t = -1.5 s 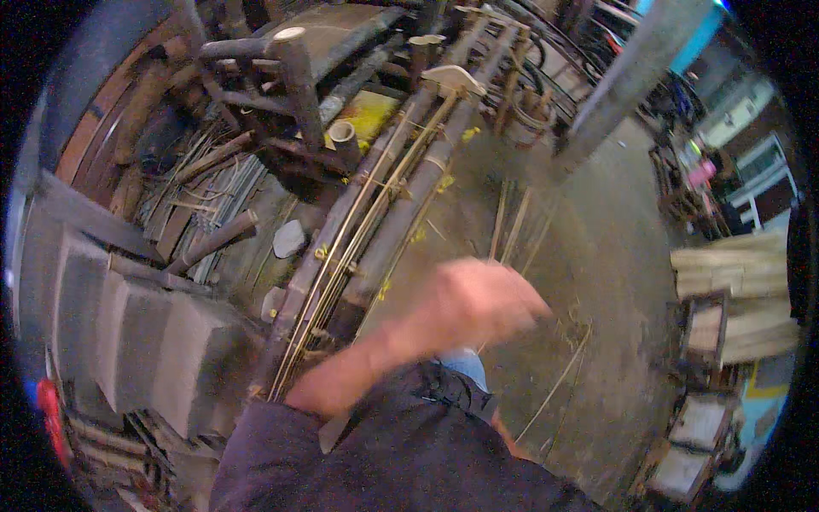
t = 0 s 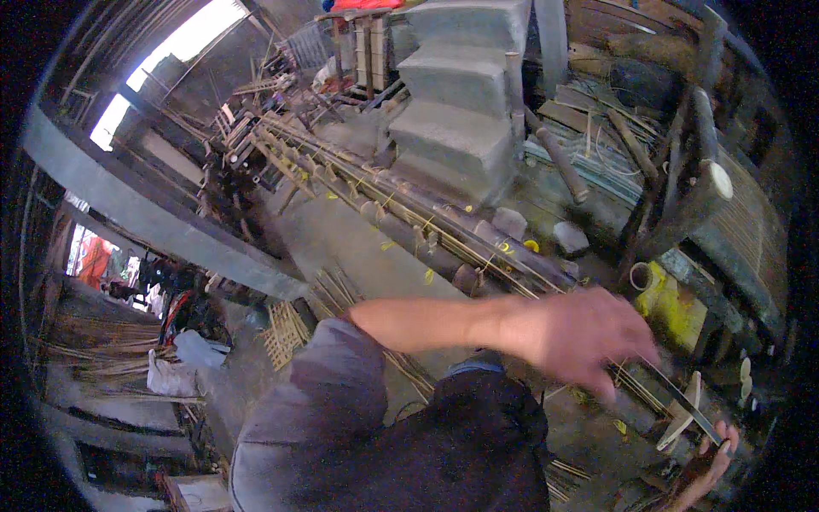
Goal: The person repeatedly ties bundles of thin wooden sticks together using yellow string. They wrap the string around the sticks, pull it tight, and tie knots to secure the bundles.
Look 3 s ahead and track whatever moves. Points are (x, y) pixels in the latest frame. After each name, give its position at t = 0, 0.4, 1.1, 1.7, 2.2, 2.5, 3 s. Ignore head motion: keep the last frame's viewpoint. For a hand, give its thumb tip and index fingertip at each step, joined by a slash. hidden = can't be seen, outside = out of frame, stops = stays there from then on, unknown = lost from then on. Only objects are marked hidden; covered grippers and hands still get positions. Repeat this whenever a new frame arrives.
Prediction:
long thin bamboo strip: (644, 362) (603, 320) (577, 305) (595, 309) (597, 313) (587, 319) (669, 369)
left hand: (606, 400)/(638, 358) (576, 314)/(560, 316) (582, 310)/(574, 310) (586, 305)/(570, 307) (584, 313)/(575, 311) (581, 322)/(580, 313) (615, 367)/(644, 330)
right hand: (728, 446)/(732, 423) (727, 415)/(706, 433) (632, 307)/(607, 313) (735, 357)/(715, 360) (758, 353)/(735, 361) (743, 361)/(740, 356) (745, 435)/(745, 421)

